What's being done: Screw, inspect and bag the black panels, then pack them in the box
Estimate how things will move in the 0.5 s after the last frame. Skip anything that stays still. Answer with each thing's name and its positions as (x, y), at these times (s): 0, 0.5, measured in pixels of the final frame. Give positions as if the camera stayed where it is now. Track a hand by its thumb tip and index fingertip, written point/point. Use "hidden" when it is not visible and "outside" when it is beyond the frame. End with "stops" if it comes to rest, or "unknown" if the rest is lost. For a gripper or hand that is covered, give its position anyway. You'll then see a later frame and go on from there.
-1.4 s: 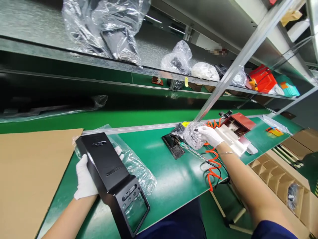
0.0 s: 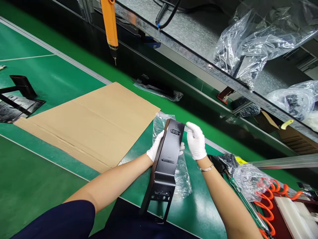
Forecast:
left hand: (166, 130)/(181, 138) (169, 137)/(180, 142)
right hand: (186, 130)/(185, 122) (176, 131)/(172, 131)

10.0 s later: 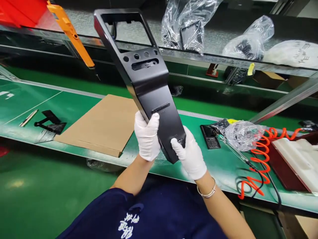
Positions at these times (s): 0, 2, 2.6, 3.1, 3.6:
long black plastic panel: (147, 90) (171, 116) (195, 130) (215, 132) (197, 129)
left hand: (158, 112)/(152, 110) (163, 113)/(163, 113) (175, 130)/(167, 128) (167, 122)/(165, 107) (148, 108)/(148, 119)
right hand: (169, 141)/(178, 127) (182, 149)/(179, 146) (234, 141)/(244, 130) unknown

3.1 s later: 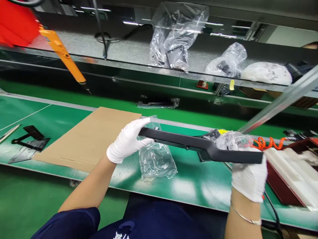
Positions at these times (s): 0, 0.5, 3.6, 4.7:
long black plastic panel: (201, 146) (184, 143) (219, 185) (205, 185)
clear plastic bag: (156, 156) (156, 156) (158, 139) (152, 137)
left hand: (154, 137)/(152, 121) (133, 124)/(135, 134) (174, 150)/(168, 157) (165, 161)/(175, 163)

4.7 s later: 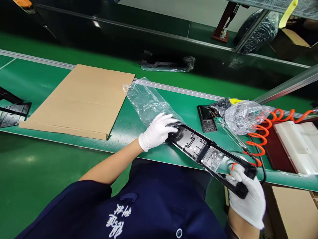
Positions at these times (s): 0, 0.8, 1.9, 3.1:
long black plastic panel: (209, 156) (202, 150) (180, 147) (184, 138)
clear plastic bag: (150, 104) (154, 108) (147, 103) (129, 100)
left hand: (166, 131)/(177, 133) (188, 151)/(194, 158) (159, 117)/(156, 118) (171, 115)/(168, 111)
right hand: (239, 174)/(240, 168) (236, 172)/(238, 166) (203, 188)/(183, 187) (208, 154)/(205, 149)

